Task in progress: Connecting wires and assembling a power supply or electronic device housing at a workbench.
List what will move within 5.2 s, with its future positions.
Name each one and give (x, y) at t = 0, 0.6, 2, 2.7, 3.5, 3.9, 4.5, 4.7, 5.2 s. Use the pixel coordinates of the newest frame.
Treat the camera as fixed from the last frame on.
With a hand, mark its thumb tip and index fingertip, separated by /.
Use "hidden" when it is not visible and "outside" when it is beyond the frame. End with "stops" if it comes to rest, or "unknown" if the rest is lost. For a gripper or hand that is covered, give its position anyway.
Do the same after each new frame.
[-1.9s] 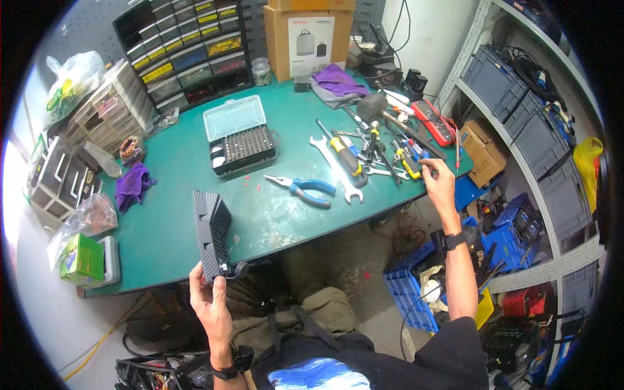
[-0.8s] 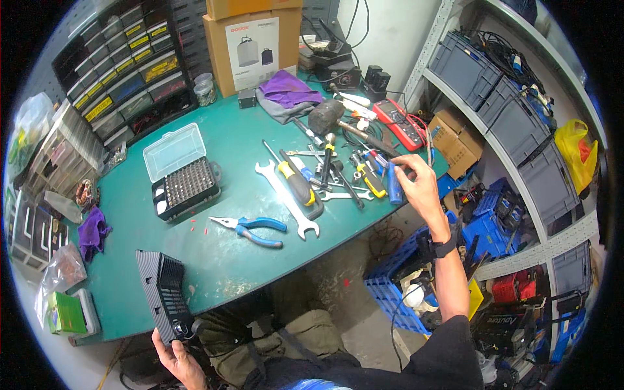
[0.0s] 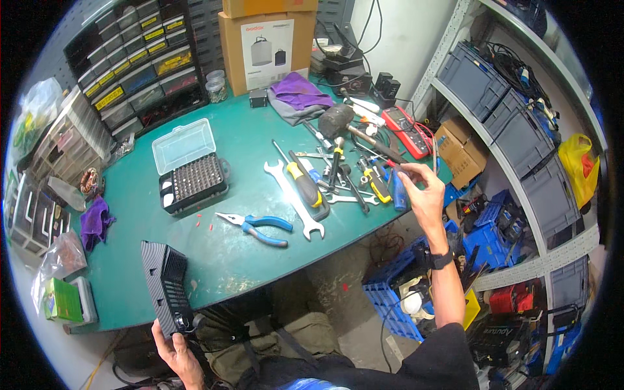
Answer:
thin black metal tool: (356, 193) (356, 193) (356, 193) (356, 193) (356, 193) (356, 193) (342, 192) (349, 184) (351, 172)
small red screwdriver: (392, 164) (390, 182) (375, 165) stops
right hand: (400, 176)/(403, 166) (403, 194)/(406, 184) (339, 242)/(338, 235) (327, 245)/(329, 241) (325, 245)/(328, 242) (362, 216)/(367, 203) (339, 218)/(342, 208) (353, 210)/(356, 201) (341, 208)/(342, 196)

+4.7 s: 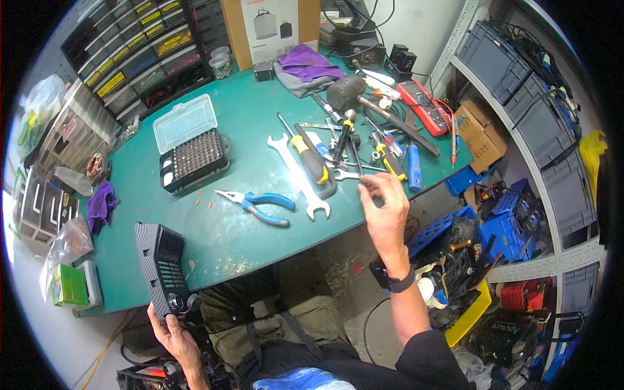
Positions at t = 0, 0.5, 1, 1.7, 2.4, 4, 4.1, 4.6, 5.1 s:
thin black metal tool: (357, 160) (356, 147) stops
right hand: (362, 189)/(365, 179) (349, 187)/(350, 173) (336, 188)/(337, 173) (345, 183)/(350, 168) (340, 186)/(346, 170) stops

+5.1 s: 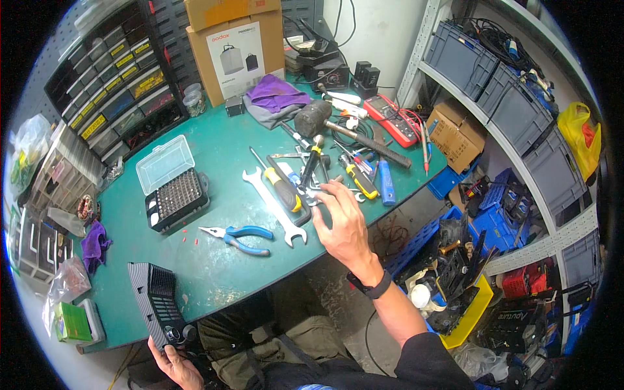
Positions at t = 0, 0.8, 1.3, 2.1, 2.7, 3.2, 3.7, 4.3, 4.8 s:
left hand: (160, 345)/(146, 331) (160, 343)/(147, 330) (164, 345)/(150, 330) (162, 344)/(150, 330) (164, 344)/(150, 334) (171, 344)/(156, 330) (185, 339)/(167, 323) (161, 345)/(158, 326) (174, 341)/(173, 327)

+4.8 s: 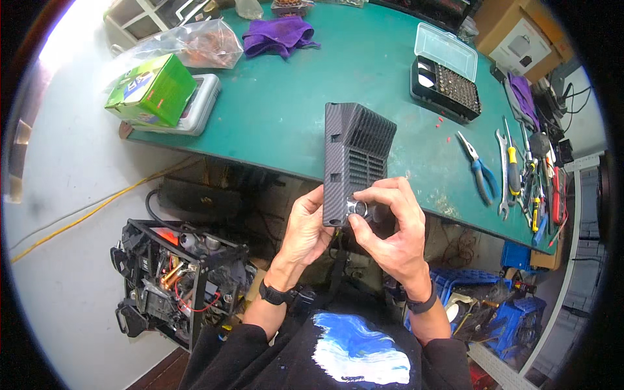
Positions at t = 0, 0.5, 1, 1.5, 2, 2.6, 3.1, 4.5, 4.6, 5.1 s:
black vented plastic housing panel with connector: (355, 161) (348, 168) (345, 172) (344, 172) (344, 175) (342, 177) (342, 178) (343, 181) (348, 181) (365, 173)
left hand: (329, 202)/(340, 186) (324, 210)/(337, 199) (323, 215)/(338, 199) (317, 207)/(336, 198) (334, 220)/(344, 204) (336, 223)/(346, 207) (329, 220)/(343, 206) (342, 226)/(353, 203) (349, 222)/(356, 200) (378, 215)/(379, 196)
right hand: (353, 220)/(362, 195) (349, 222)/(358, 200) (347, 225)/(356, 204) (344, 227)/(352, 203) (358, 234)/(359, 211) (359, 233)/(365, 209) (357, 234)/(366, 210) (375, 235)/(374, 210) (380, 233)/(379, 208) (408, 224)/(403, 201)

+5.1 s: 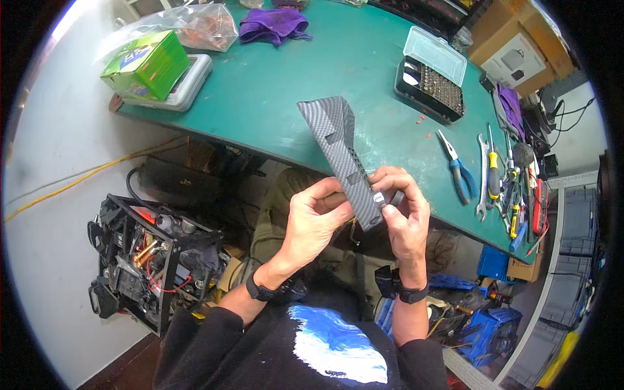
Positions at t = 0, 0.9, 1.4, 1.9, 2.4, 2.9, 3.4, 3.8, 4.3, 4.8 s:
black vented plastic housing panel with connector: (341, 159) (330, 161) (319, 167) (317, 170) (316, 169) (316, 169) (318, 166) (331, 153) (384, 163) (397, 182)
left hand: (351, 201)/(354, 183) (327, 207)/(332, 184) (305, 208)/(316, 196) (305, 211)/(318, 200) (303, 207)/(317, 197) (299, 210)/(316, 199) (301, 209)/(315, 194) (311, 199)/(316, 176) (373, 213)/(378, 199) (379, 240)/(388, 217)
right hand: (381, 212)/(378, 189) (352, 217)/(357, 194) (333, 224)/(341, 200) (338, 227)/(349, 204) (335, 226)/(345, 203) (332, 224)/(342, 199) (333, 222)/(339, 197) (338, 212)/(349, 191) (380, 223)/(392, 203) (386, 249)/(395, 222)

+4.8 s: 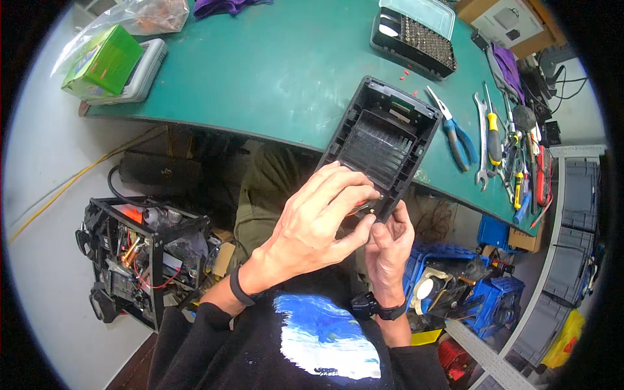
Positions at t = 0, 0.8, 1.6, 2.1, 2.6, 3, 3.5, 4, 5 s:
left hand: (363, 218)/(371, 191) (362, 221)/(374, 188) (342, 215)/(339, 190) (355, 229)/(358, 208) (353, 229)/(353, 200) (358, 236)/(357, 211) (360, 237)/(360, 211) (358, 237)/(359, 209) (355, 216)/(354, 200)
right hand: (372, 228)/(383, 195) (376, 225)/(381, 193) (385, 222)/(371, 192) (392, 218)/(372, 199) (368, 226)/(362, 194) (358, 237)/(371, 199) (356, 236)/(371, 199) (362, 230)/(373, 203) (350, 231)/(364, 199)

